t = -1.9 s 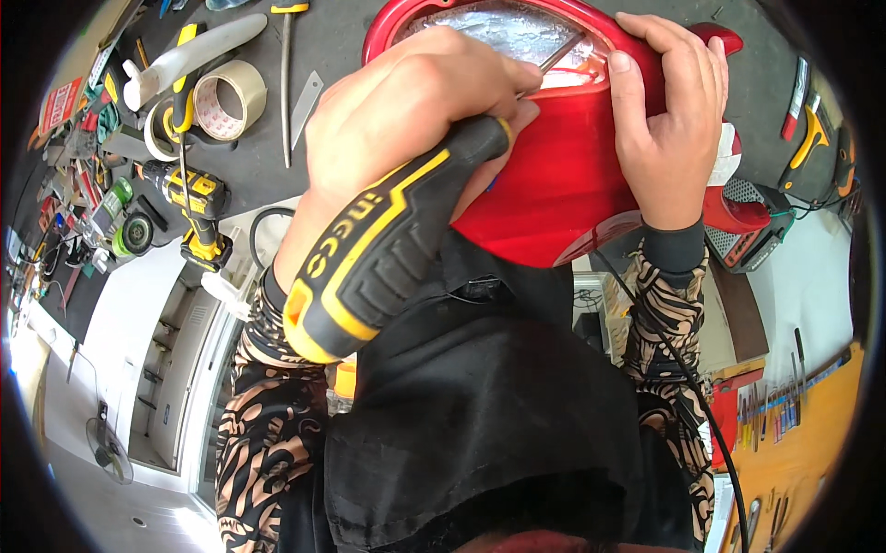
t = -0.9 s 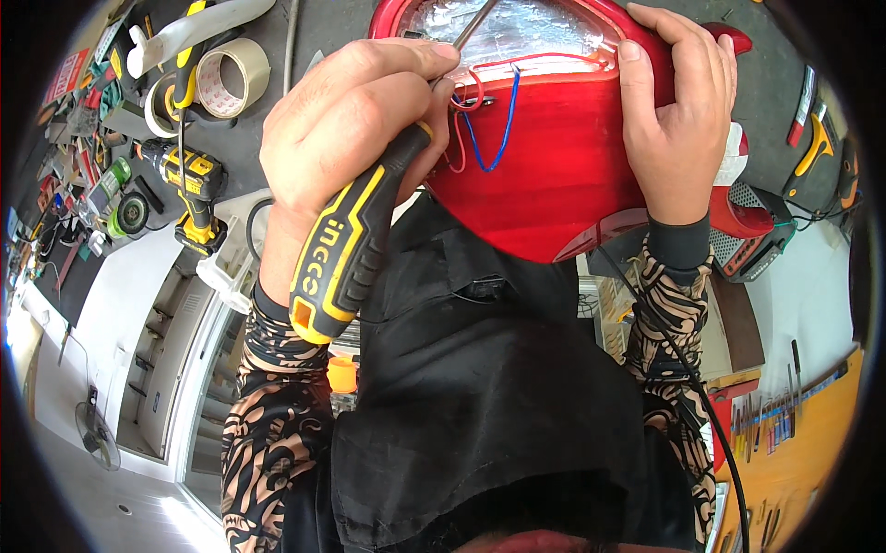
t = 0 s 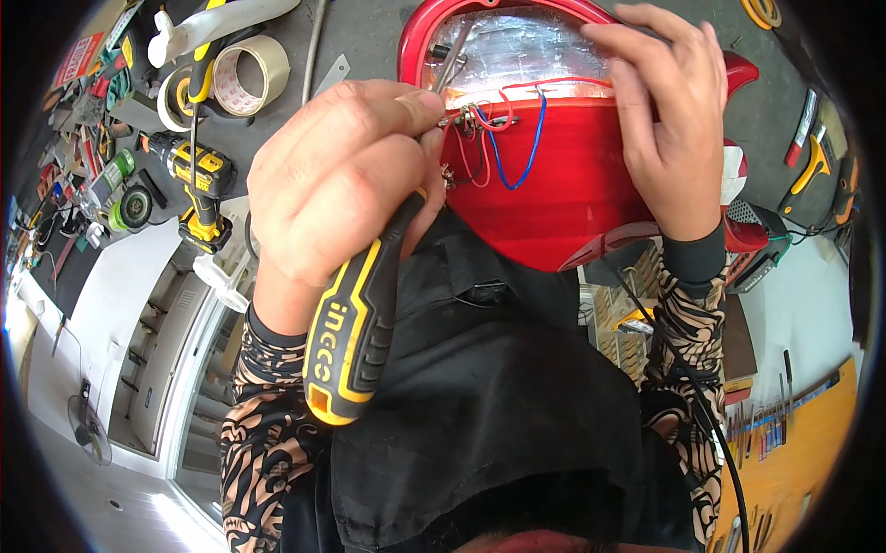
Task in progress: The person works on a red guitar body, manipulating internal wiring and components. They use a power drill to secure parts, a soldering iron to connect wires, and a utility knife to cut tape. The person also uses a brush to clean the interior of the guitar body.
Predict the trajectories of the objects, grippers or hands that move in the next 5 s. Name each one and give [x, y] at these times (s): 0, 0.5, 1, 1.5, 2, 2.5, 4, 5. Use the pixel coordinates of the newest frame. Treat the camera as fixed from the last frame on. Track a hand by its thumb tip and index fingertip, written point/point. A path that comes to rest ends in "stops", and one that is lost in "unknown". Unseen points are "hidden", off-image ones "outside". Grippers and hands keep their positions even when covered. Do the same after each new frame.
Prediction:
red guitar body: [568, 145] [567, 174] [545, 182] [547, 188] [552, 175] [593, 156] stops
black and yellow screwdriver: [377, 263] [298, 91] outside outside [129, 32] [317, 117] outside outside
left hand: [448, 129]/[424, 146] [451, 44]/[462, 21] [509, 13]/[514, 0] [500, 9]/[534, 3] unknown
right hand: [628, 69]/[614, 42] [550, 71]/[519, 39] [529, 63]/[500, 35] [521, 64]/[501, 42] [544, 62]/[505, 38] [654, 190]/[635, 154] [657, 245]/[656, 229] [738, 161]/[733, 169]

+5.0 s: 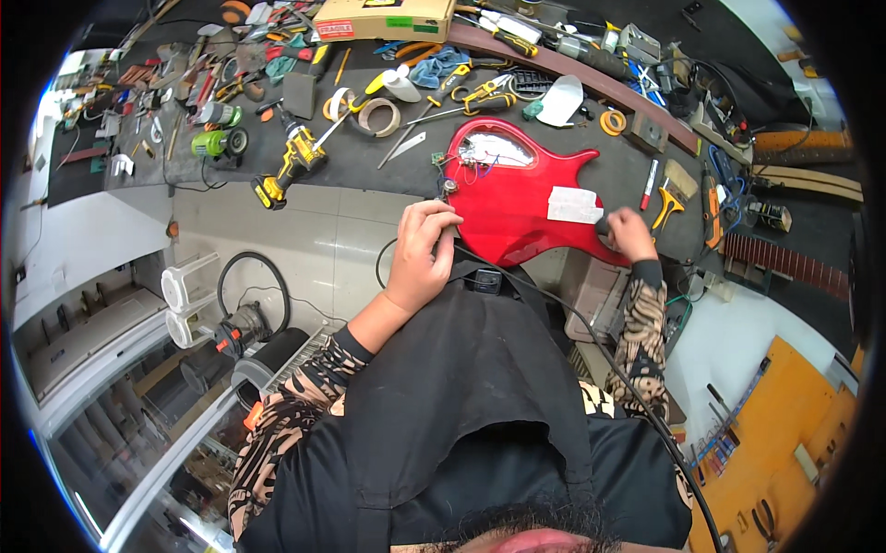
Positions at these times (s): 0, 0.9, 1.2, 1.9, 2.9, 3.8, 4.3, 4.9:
white backing paper: [561, 101] [561, 101] [561, 101] [561, 101] [561, 101] [334, 206] [215, 290] [178, 341]
left hand: [449, 233]/[457, 221] [398, 213]/[407, 202] [400, 208]/[408, 201] [407, 202]/[414, 196] [392, 223]/[399, 215] [306, 213]/[310, 192] [202, 309]/[207, 302] [184, 350]/[184, 349]
right hand: [610, 215]/[611, 226] [614, 201]/[618, 200] [615, 203]/[617, 205] [615, 202]/[619, 204] [616, 169]/[623, 173] [359, 232]/[333, 230] [217, 317]/[210, 312] [162, 321]/[156, 322]

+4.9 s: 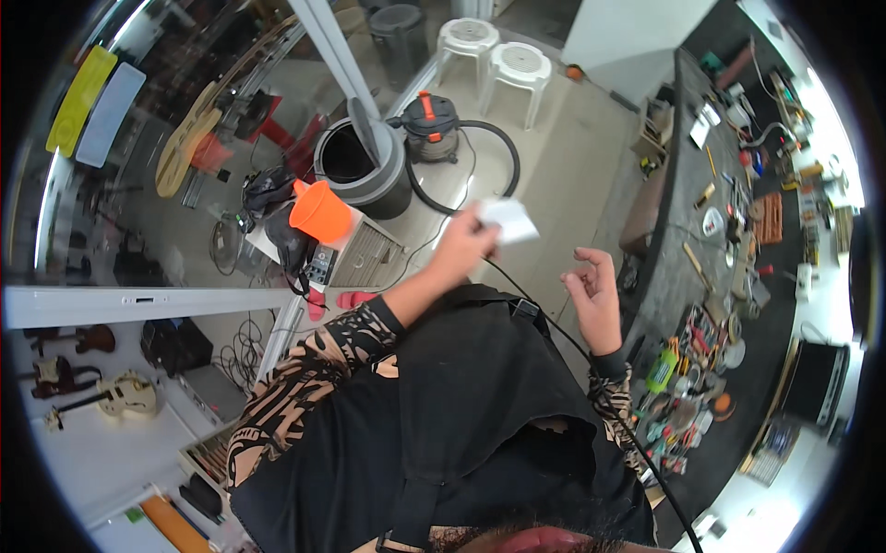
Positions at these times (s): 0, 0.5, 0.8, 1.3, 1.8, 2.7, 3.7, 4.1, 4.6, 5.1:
white backing paper: [508, 221] [341, 163] hidden hidden hidden hidden hidden hidden hidden hidden
roll of aluminium foil tape: [707, 116] [707, 116] [707, 116] [707, 116] [703, 111] [618, 334] [446, 549] outside outside outside
left hand: [491, 228]/[490, 218] [337, 160]/[329, 164] [350, 172]/[339, 164] [359, 158]/[351, 161] [478, 76]/[471, 75] [614, 319]/[617, 320] outside outside outside [553, 530]/[558, 533]
right hand: [568, 279]/[574, 256] [602, 40]/[597, 24] [641, 139]/[638, 137] [707, 129]/[711, 139] [699, 114]/[701, 122] [622, 371]/[621, 347] outside outside outside outside

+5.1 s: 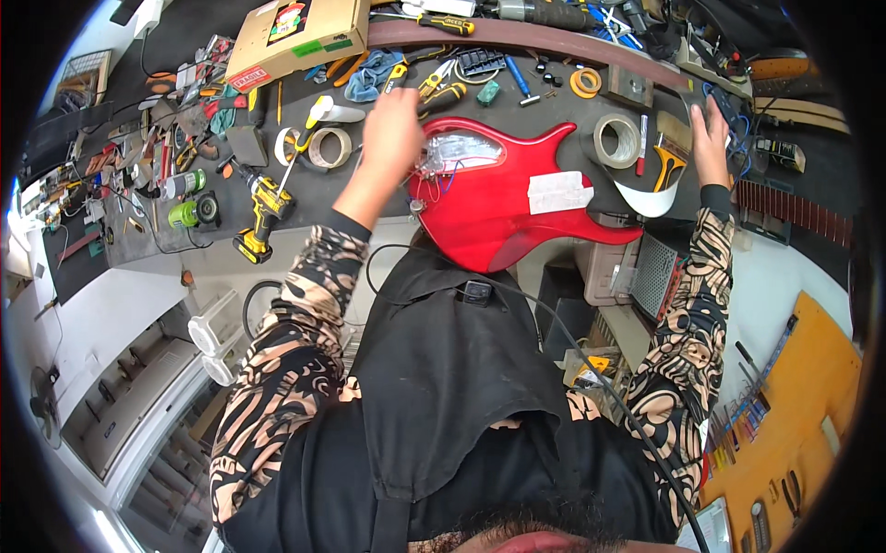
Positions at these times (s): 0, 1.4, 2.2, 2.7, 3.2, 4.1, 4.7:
black and yellow screwdriver: [432, 102] [440, 158] [446, 156] [460, 153] [457, 152] [439, 157] [433, 146]
left hand: [410, 117]/[414, 102] [458, 158]/[464, 144] [462, 157]/[469, 145] [473, 156]/[478, 143] [470, 156]/[473, 142] [453, 155]/[456, 144] [452, 149]/[454, 139]
right hand: [695, 107]/[709, 97] [525, 174]/[528, 143] stops

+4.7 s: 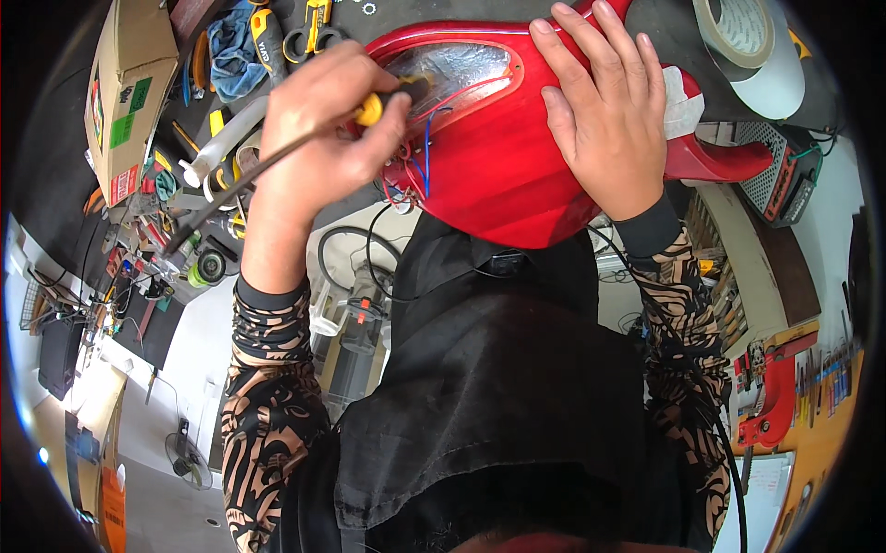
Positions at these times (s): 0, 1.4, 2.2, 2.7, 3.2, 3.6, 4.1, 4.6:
red guitar body: [509, 142] [513, 143] [505, 148] [504, 142] [493, 142] [488, 146] [482, 147] [477, 153]
black and yellow screwdriver: [363, 112] [464, 215] [466, 220] [472, 225] [458, 230] [449, 233] [445, 233] [441, 233]
left hand: [398, 99]/[388, 84] [500, 204]/[457, 208] [498, 214]/[462, 194] [503, 220]/[466, 190] [493, 222]/[454, 193] [484, 222]/[451, 199] stops
right hand: [563, 97]/[545, 28] [444, 68]/[396, 22] [435, 76]/[392, 28] [473, 88]/[450, 80] [484, 81]/[442, 93] [496, 72]/[450, 83] [479, 80]/[441, 89] [449, 95]/[409, 106]

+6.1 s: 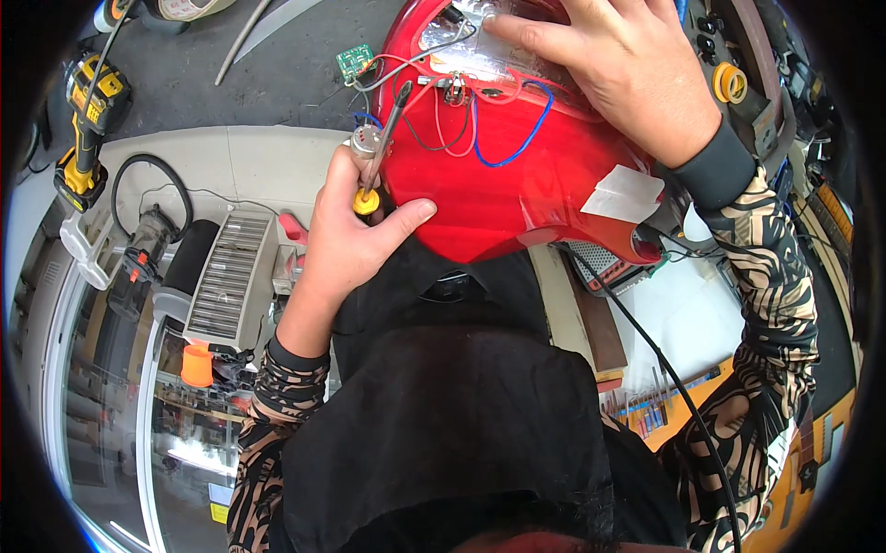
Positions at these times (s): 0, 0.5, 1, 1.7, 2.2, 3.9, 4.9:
red guitar body: [509, 138] [513, 137] [509, 136] [513, 138] [512, 135] [524, 140] [533, 148]
black and yellow screwdriver: [368, 195] [368, 192] [362, 188] [358, 180] [357, 186] [363, 188] [372, 191]
left hand: [432, 203]/[392, 153] [431, 200]/[385, 170] [425, 191]/[368, 132] [423, 192]/[373, 106] [419, 189]/[369, 113] [422, 190]/[380, 113] [424, 193]/[389, 125]
right hand: [559, 51]/[528, 28] [554, 60]/[519, 25] [581, 66]/[539, 27] [563, 71]/[526, 32] [610, 93]/[572, 41] [621, 123]/[606, 98] [606, 71]/[629, 82]

